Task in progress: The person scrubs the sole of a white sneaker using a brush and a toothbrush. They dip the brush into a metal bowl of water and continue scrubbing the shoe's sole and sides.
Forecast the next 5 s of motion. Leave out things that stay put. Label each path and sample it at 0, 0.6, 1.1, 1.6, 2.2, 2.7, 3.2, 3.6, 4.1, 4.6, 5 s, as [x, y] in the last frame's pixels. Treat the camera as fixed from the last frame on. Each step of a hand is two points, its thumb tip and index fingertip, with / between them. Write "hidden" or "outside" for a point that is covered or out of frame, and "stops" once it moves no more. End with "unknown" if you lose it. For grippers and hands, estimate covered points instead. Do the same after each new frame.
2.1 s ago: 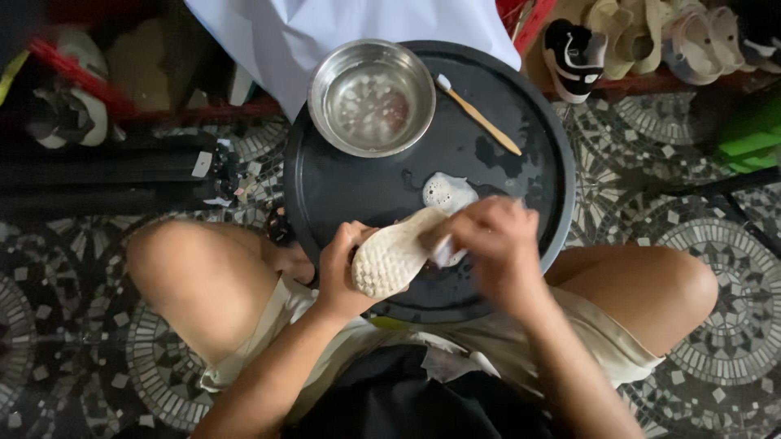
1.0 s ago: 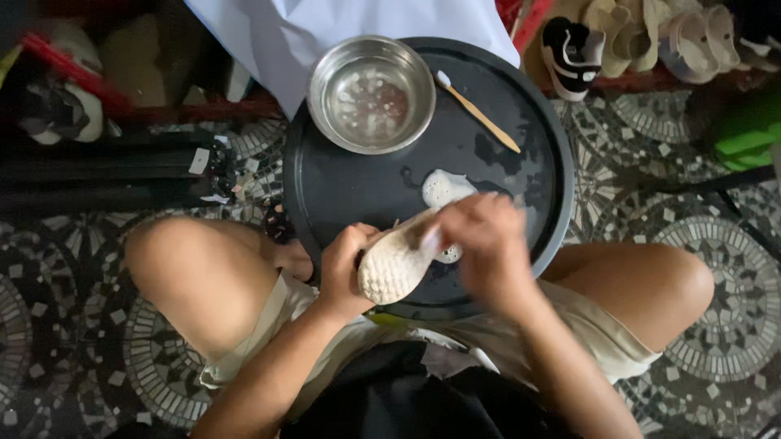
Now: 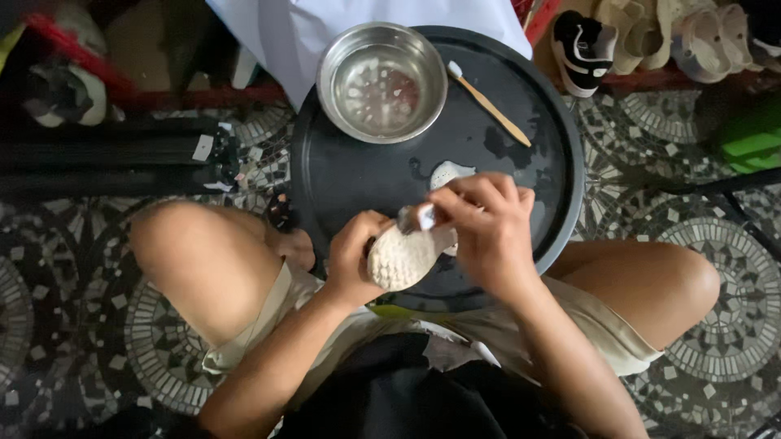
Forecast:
small white sneaker: [405, 254] [400, 253] [406, 230] [405, 236] [408, 237] [406, 244] [410, 238] stops
brown wooden scrub brush: [427, 216] [429, 236] [393, 284] [450, 230] [465, 228] [436, 266] [463, 209] [437, 266] [477, 213] [468, 229] [475, 206]
left hand: [413, 257]/[388, 235] [408, 257]/[386, 237] [374, 213]/[367, 240] [421, 253]/[387, 229] [417, 245]/[386, 233] [411, 251]/[386, 241] [417, 249]/[385, 240] [420, 251]/[385, 237] [418, 253]/[388, 232] [417, 254]/[386, 227] [416, 252]/[387, 235]
right hand: [457, 209]/[430, 204] [454, 224]/[419, 227] [426, 273]/[374, 278] [464, 218]/[446, 216] [489, 219]/[468, 213] [447, 248]/[425, 261] [463, 214]/[440, 214] [437, 246]/[425, 255] [491, 205]/[473, 205] [477, 221]/[459, 221] [483, 195]/[462, 194]

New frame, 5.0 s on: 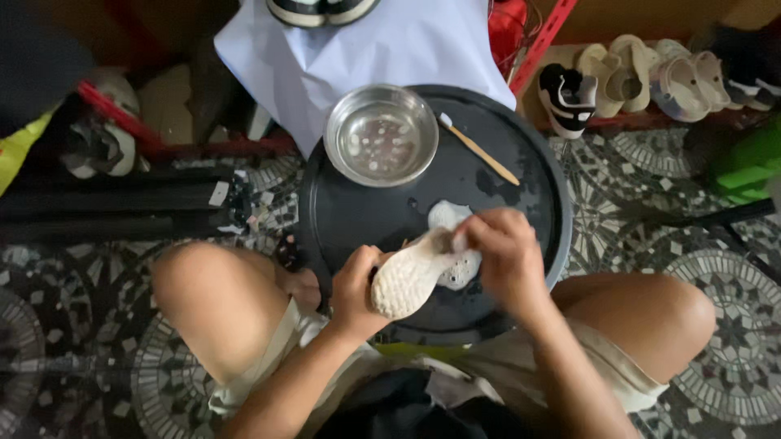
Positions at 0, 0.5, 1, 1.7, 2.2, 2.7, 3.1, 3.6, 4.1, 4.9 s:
small white sneaker: [410, 274] [401, 274] [406, 278] [402, 280] [405, 277] [417, 260] [423, 267] [418, 280] [420, 282] [412, 247]
brown wooden scrub brush: [465, 240] [443, 258] [508, 230] [464, 262] [471, 250] [462, 249] [484, 242] [500, 240] [499, 245] [514, 239]
left hand: [415, 286]/[386, 271] [408, 285]/[377, 265] [398, 272]/[375, 274] [398, 280]/[379, 267] [409, 287]/[386, 260] [435, 279]/[406, 234] [423, 275]/[413, 249] [382, 300]/[417, 263] [417, 270]/[413, 236] [410, 274]/[403, 248]
right hand: [472, 230]/[453, 230] [454, 246]/[432, 251] [511, 238]/[517, 212] [475, 251]/[457, 256] [495, 243]/[474, 235] [472, 253]/[463, 234] [485, 253]/[487, 230] [502, 249]/[509, 227] [499, 251]/[507, 230] [514, 251]/[521, 222]

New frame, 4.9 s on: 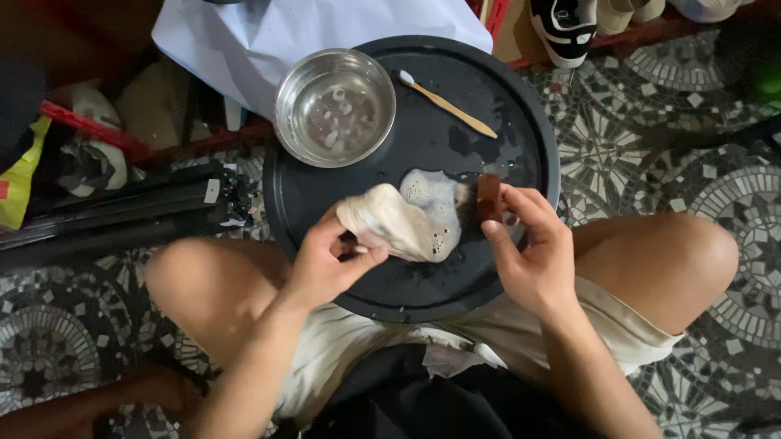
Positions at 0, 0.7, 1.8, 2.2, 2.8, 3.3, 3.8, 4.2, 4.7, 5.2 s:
small white sneaker: [386, 224] [373, 242] [374, 244] [374, 248] [373, 244] [374, 246] [371, 245] [369, 245] [372, 247] [378, 244]
brown wooden scrub brush: [484, 204] [416, 244] [399, 272] [413, 238] [420, 231] [416, 244] [405, 250] [398, 250] [399, 253] [427, 231]
left hand: [386, 253]/[377, 227] [382, 266]/[368, 247] [372, 261]/[369, 249] [381, 268]/[370, 247] [375, 263]/[363, 250] [380, 260]/[369, 247] [376, 260]/[371, 247] [371, 259]/[370, 239] [377, 258]/[375, 242] [380, 262]/[368, 243]
right hand: [486, 217]/[490, 184] [428, 240]/[410, 223] [420, 248]/[385, 254] [449, 225]/[408, 221] [442, 234]/[419, 215] [440, 241]/[412, 236] [417, 242]/[382, 241] [413, 233]/[388, 263] [401, 257]/[393, 247] [452, 221]/[427, 213]

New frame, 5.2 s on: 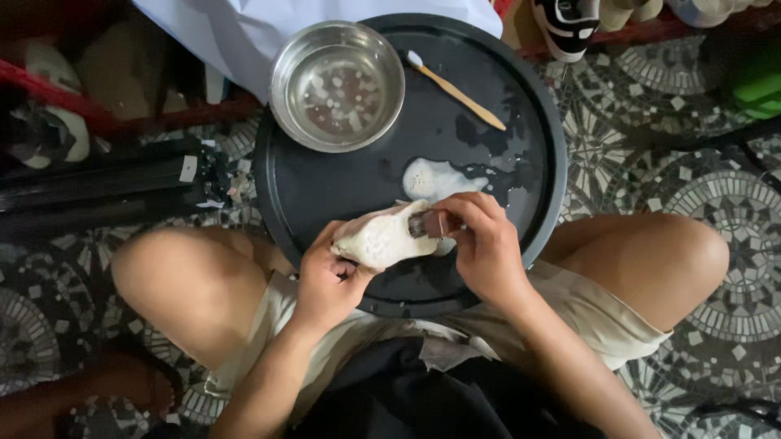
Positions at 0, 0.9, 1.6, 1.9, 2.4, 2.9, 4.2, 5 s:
small white sneaker: [383, 237] [380, 230] [375, 225] [374, 227] [378, 223] [384, 239] [384, 250] [383, 283]
brown wooden scrub brush: [436, 224] [444, 236] [430, 233] [425, 220] [459, 225] [424, 245] [492, 207] [448, 242]
left hand: [384, 256]/[372, 235] [374, 251]/[363, 224] [369, 250]/[355, 230] [372, 250]/[357, 234] [376, 251]/[346, 229] [381, 270]/[365, 223] [383, 284]/[363, 234] [352, 304]/[367, 254]
right hand: [461, 216]/[437, 206] [475, 229]/[449, 225] [455, 232]/[426, 217] [444, 232]/[424, 208] [468, 240]/[463, 211] [428, 262]/[428, 243] [485, 215]/[497, 197] [446, 258]/[446, 217]

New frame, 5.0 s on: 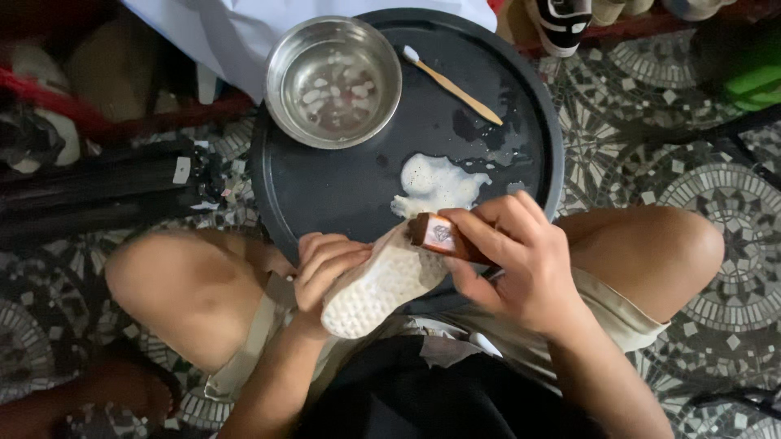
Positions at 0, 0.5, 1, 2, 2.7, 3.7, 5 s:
small white sneaker: [384, 280] [379, 278] [391, 276] [394, 255] [389, 258] [389, 270] [378, 267]
brown wooden scrub brush: [449, 238] [461, 261] [458, 235] [397, 282] [412, 270] [458, 207] [439, 250]
left hand: [353, 303]/[368, 251] [373, 285]/[364, 255] [366, 305]/[373, 256] [400, 275]/[382, 242] [386, 285]/[367, 244] [365, 300]/[366, 253] [367, 290]/[361, 246]
right hand: [447, 254]/[447, 213] [469, 271]/[456, 244] [454, 240]/[462, 214] [404, 292]/[395, 264] [417, 271]/[408, 256] [450, 219]/[464, 191] [467, 229]/[424, 235]

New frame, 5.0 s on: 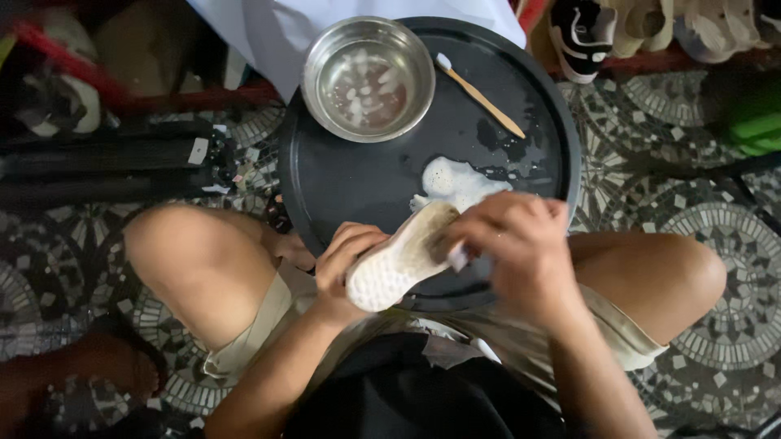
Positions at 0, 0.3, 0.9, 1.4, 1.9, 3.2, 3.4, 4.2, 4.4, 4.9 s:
brown wooden scrub brush: [461, 248] [428, 275] [400, 281] [462, 264] [475, 228] [559, 90] [558, 75] [520, 86] hidden hidden
bamboo toothbrush: [481, 98] [481, 98] [481, 98] [481, 98] [481, 98] [481, 98] [481, 98] [481, 98] [473, 92] [472, 37]
left hand: [390, 278]/[386, 236] [391, 284]/[384, 234] [413, 283]/[383, 233] [393, 287]/[378, 239] [368, 290]/[378, 246] [406, 302]/[377, 237] [404, 291]/[378, 233] [408, 285]/[384, 230] [408, 291]/[385, 234] [407, 300]/[390, 233]
right hand: [490, 230]/[448, 232] [460, 255]/[414, 265] [431, 270]/[385, 269] [457, 237]/[450, 259] [510, 215]/[473, 210] [574, 91]/[557, 88] [569, 91]/[568, 71] [498, 95]/[507, 84] [473, 97]/[485, 87] [480, 59]/[488, 58]

